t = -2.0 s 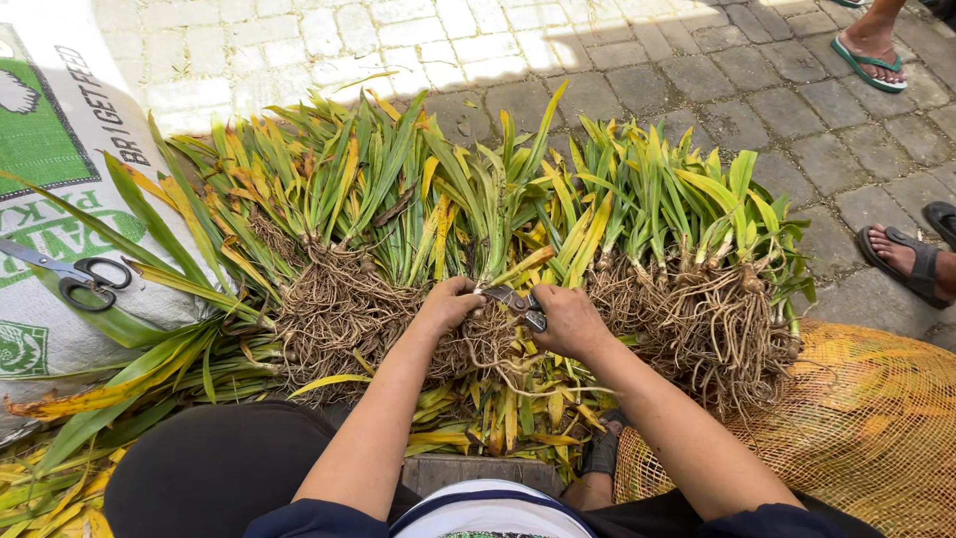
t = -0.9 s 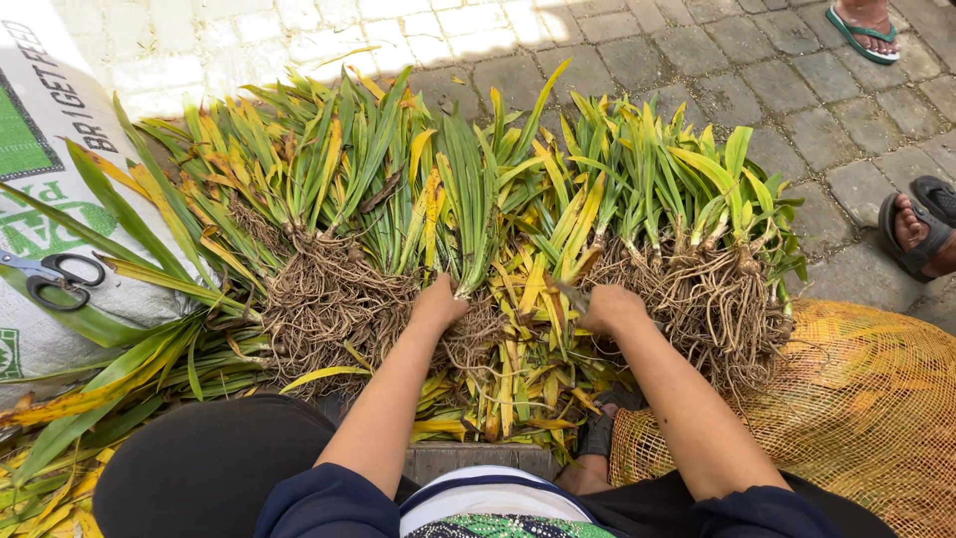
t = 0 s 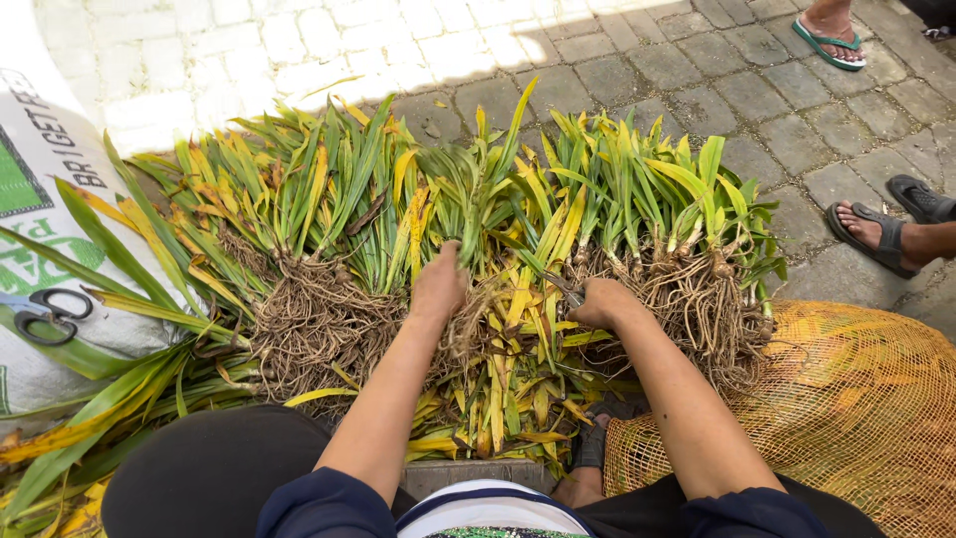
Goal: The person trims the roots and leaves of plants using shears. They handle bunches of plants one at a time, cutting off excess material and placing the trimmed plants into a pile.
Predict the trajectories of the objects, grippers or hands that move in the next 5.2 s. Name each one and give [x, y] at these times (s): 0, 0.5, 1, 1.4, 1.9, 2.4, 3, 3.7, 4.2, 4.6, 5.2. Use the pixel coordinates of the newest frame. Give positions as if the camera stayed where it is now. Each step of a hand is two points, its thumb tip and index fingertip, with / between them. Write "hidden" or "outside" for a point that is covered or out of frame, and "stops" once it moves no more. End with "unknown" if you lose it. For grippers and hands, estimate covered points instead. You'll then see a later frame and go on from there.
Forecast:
metal pruning shears: [571, 293] [570, 290] [568, 279] [560, 289] [542, 274] [549, 254] [540, 264] [575, 258] [546, 256] [583, 252] [659, 235]
green-leaved plant with thick roots: [466, 257] [439, 283] [424, 236] [415, 283] [459, 271] [477, 276] [478, 269] [456, 271] [493, 269] [552, 262] [629, 250]
left hand: [463, 276]/[458, 254] [436, 298]/[427, 292] [441, 242]/[431, 234] [437, 323]/[445, 332] [450, 281]/[478, 277] [465, 277]/[499, 277] [459, 278]/[478, 279] [458, 287]/[461, 267] [501, 286]/[491, 252] [560, 293]/[543, 235] [576, 271]/[558, 213]
right hand: [566, 316]/[583, 297] [563, 317]/[583, 296] [560, 303]/[580, 282] [551, 316]/[571, 295] [534, 299]/[553, 285] [543, 284]/[556, 263] [531, 291]/[541, 268] [566, 281]/[576, 267] [524, 277]/[532, 261] [544, 261]/[565, 242] [610, 257]/[631, 232]

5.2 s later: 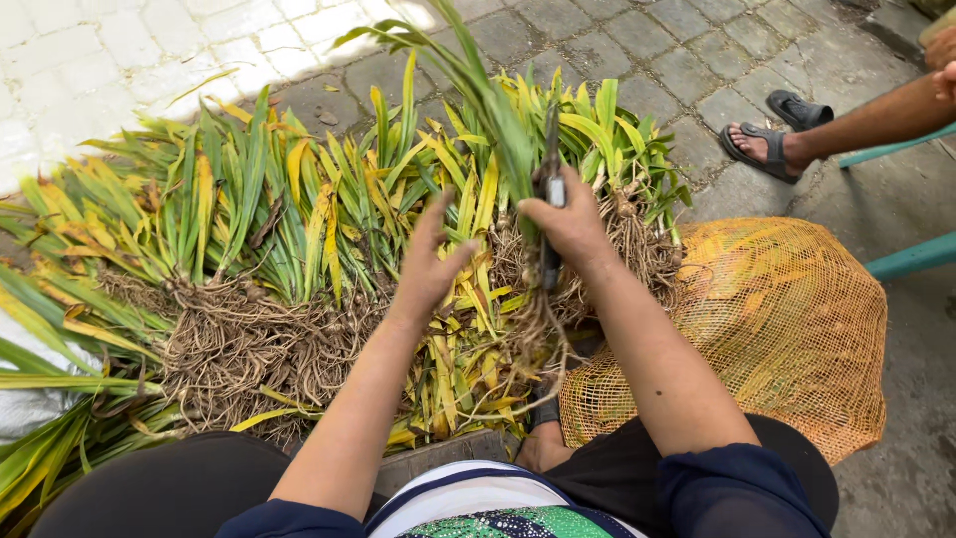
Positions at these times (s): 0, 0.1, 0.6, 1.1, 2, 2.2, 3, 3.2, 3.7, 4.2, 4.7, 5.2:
metal pruning shears: [553, 188] [597, 169] [635, 187] [632, 146] [485, 202] [477, 209] [429, 240] [447, 201] [465, 199] [450, 213] [467, 215] [454, 224]
green-leaved plant with thick roots: [527, 209] [569, 196] [628, 198] stops
plant with yellow-green leaves and dark roots: hidden hidden hidden hidden [399, 258] [390, 262] [345, 218] [358, 219] [383, 226] [373, 215] [369, 216] [359, 219]
left hand: [479, 240]/[451, 184] [429, 222]/[413, 191] [339, 245]/[332, 228] [297, 264]/[296, 255] [403, 288]/[394, 263] [391, 291]/[387, 266] [350, 236]/[351, 217] [363, 243]/[365, 224] [388, 250]/[389, 232] [373, 233]/[372, 217] [366, 232]/[363, 216] [364, 233]/[359, 212]
right hand: [510, 219]/[527, 190] [551, 190]/[571, 160] [621, 218]/[633, 212] [608, 168]/[639, 159] [476, 238]/[493, 213] [468, 246]/[483, 222] [413, 276]/[424, 229] [416, 228]/[431, 202] [436, 215]/[448, 197] [427, 236]/[435, 217] [451, 243]/[460, 215] [447, 254]/[447, 221]

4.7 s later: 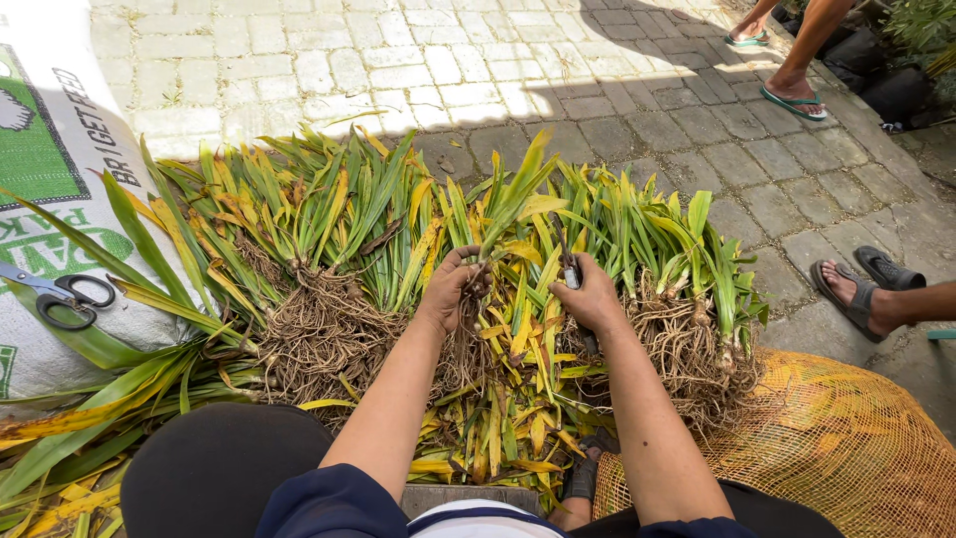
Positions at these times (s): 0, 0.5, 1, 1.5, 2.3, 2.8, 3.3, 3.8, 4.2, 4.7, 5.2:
metal pruning shears: [571, 275] [559, 279] [555, 283] [536, 285] [532, 299] [556, 292] [533, 301] [534, 297] [534, 297] [550, 287] [535, 295]
plant with yellow-green leaves and dark roots: [484, 253] [473, 253] [471, 255] [483, 266] [487, 273] [479, 269] [483, 261] [486, 269] [484, 269] [474, 267] [483, 270]
left hand: [478, 265]/[478, 251] [473, 265]/[474, 247] [471, 268]/[465, 250] [477, 287]/[475, 270] [481, 291]/[481, 276] [473, 279]/[480, 265] [476, 277]/[478, 254] [483, 278]/[485, 258] [482, 277]/[483, 263] [474, 269]/[475, 272] [480, 269]/[486, 286]
right hand: [551, 294]/[562, 273] [547, 302]/[552, 275] [540, 310]/[545, 282] [531, 308]/[540, 276] [535, 324]/[540, 290] [555, 321]/[562, 289] [519, 323]/[530, 292] [514, 309]/[515, 297] [517, 313]/[521, 309] [536, 305]/[543, 304] [526, 315]/[538, 292]

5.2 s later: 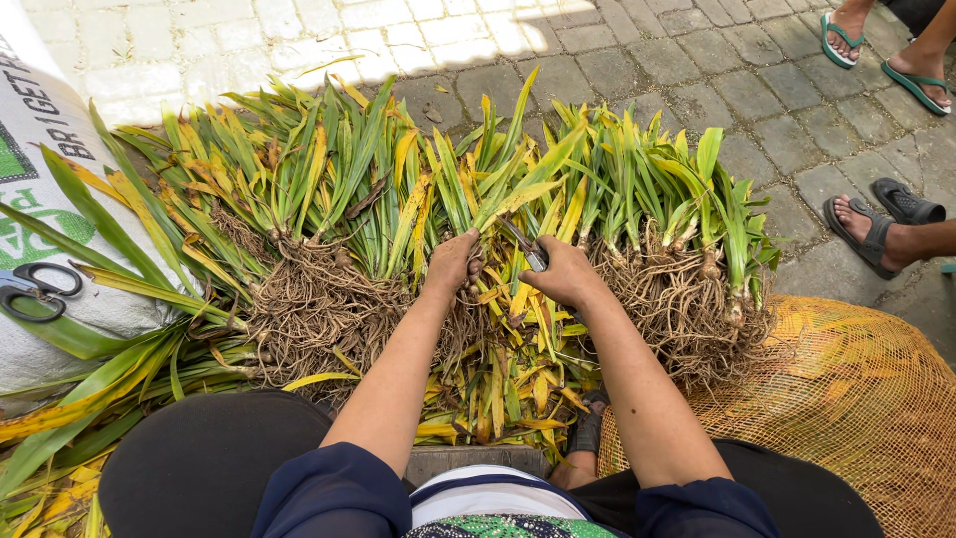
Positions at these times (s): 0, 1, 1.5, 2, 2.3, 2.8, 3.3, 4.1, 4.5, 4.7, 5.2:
metal pruning shears: [533, 256] [530, 262] [534, 261] [559, 250] [536, 263] [663, 249] [751, 270] [576, 250] stops
plant with yellow-green leaves and dark roots: [476, 230] [477, 236] [477, 238] [473, 238] [515, 242] [644, 228] [734, 266] stops
slender plant with long leaves and small bulb: hidden hidden hidden hidden hidden hidden [475, 264] [471, 266] [483, 256] [481, 235] [485, 192]
left hand: [473, 229]/[480, 247] [482, 235]/[489, 262] [478, 244]/[482, 265] [486, 243]/[476, 233] [502, 238]/[507, 235] [557, 233]/[558, 221] [412, 228]/[414, 223] [477, 284]/[467, 279] [487, 276]/[483, 278] [482, 263]/[474, 239] [483, 218]/[476, 190]
right hand: [524, 278]/[537, 251] [524, 283]/[528, 250] [532, 277]/[534, 263] [542, 276]/[552, 257] [527, 283]/[538, 262] [628, 253]/[646, 236] [729, 286]/[758, 287] [559, 271]/[575, 246] [562, 263]/[578, 233] [561, 267]/[574, 240] [570, 295]/[581, 257]

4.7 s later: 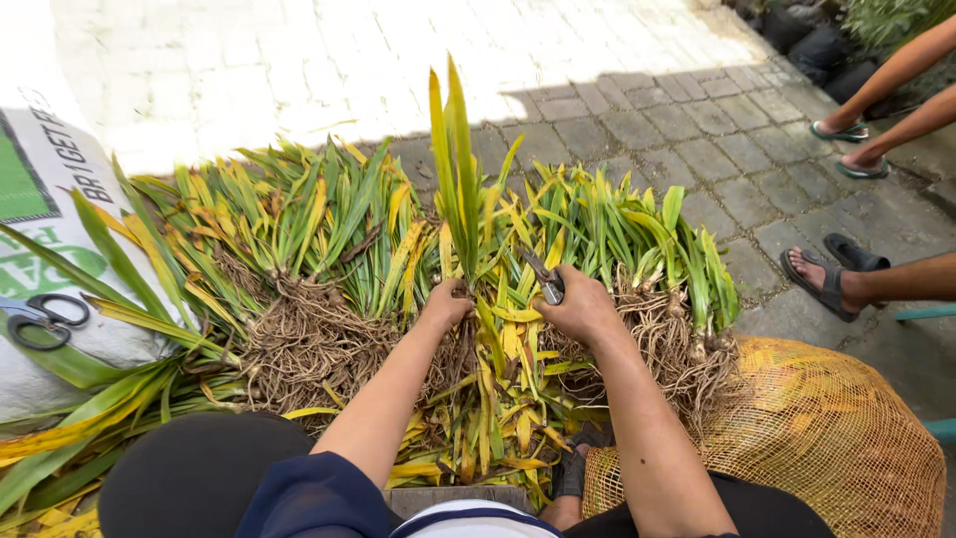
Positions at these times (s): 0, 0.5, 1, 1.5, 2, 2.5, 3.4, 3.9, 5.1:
metal pruning shears: [550, 285] [553, 286] [532, 280] [530, 269] [528, 276] [533, 282] [588, 269] [554, 284] [587, 262]
slender plant with long leaves and small bulb: [468, 281] [471, 240] [479, 259] [473, 264] [478, 255] [480, 260] [467, 264] [480, 260] [465, 266]
left hand: [469, 307]/[461, 284] [469, 263]/[464, 239] [471, 285]/[469, 260] [461, 282]/[464, 264] [464, 274]/[475, 258] [478, 283]/[481, 268] [462, 269]/[463, 267] [475, 267]/[478, 268] [461, 267]/[463, 270]
right hand: [538, 306]/[551, 282] [546, 329]/[556, 297] [525, 310]/[528, 272] [525, 290]/[527, 255] [523, 299]/[523, 270] [531, 299]/[531, 282] [579, 290]/[586, 279] [553, 311]/[557, 287] [585, 277]/[587, 268]

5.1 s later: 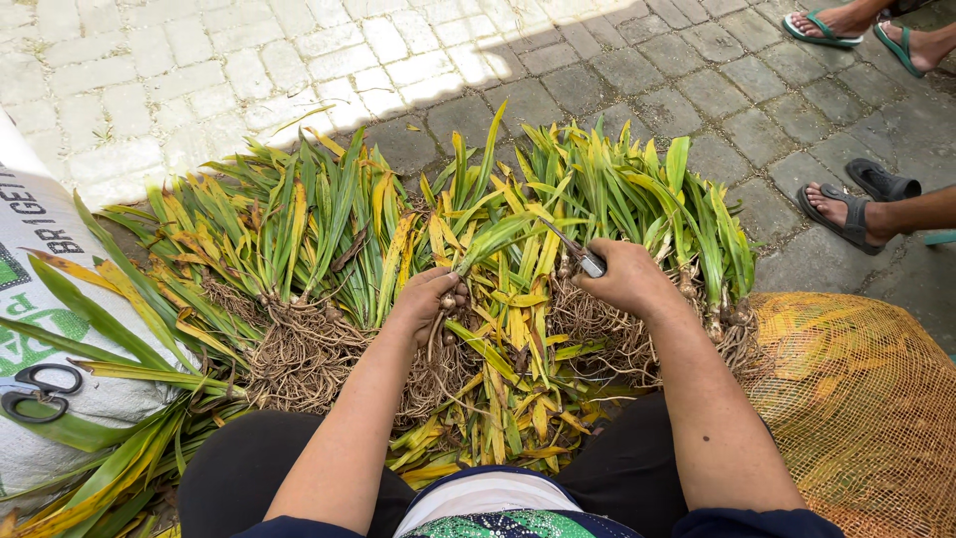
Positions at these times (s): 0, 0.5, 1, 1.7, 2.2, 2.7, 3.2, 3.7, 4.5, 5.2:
metal pruning shears: [589, 262] [540, 269] [513, 279] [589, 249] [568, 261] [524, 284] [681, 251] [722, 260] [588, 268] [578, 269]
slender plant with long leaves and small bulb: [459, 273] [471, 270] [490, 267] [461, 261] [460, 260] [509, 270] [669, 241] [719, 259] [729, 276] [729, 276]
left hand: [454, 276]/[458, 275] [469, 274]/[473, 270] [484, 294]/[488, 264] [459, 292]/[460, 252] [455, 287]/[462, 249] [504, 287]/[496, 252] [464, 267]/[466, 249] [406, 258]/[407, 245] [448, 325]/[450, 328] [457, 313]/[456, 323]
right hand: [588, 280]/[589, 266] [523, 288]/[524, 266] [498, 294]/[502, 269] [575, 260]/[576, 241] [560, 280]/[568, 258] [509, 304]/[518, 282] [657, 266]/[670, 246] [712, 281]/[736, 263] [585, 287]/[590, 262] [577, 291]/[585, 263]

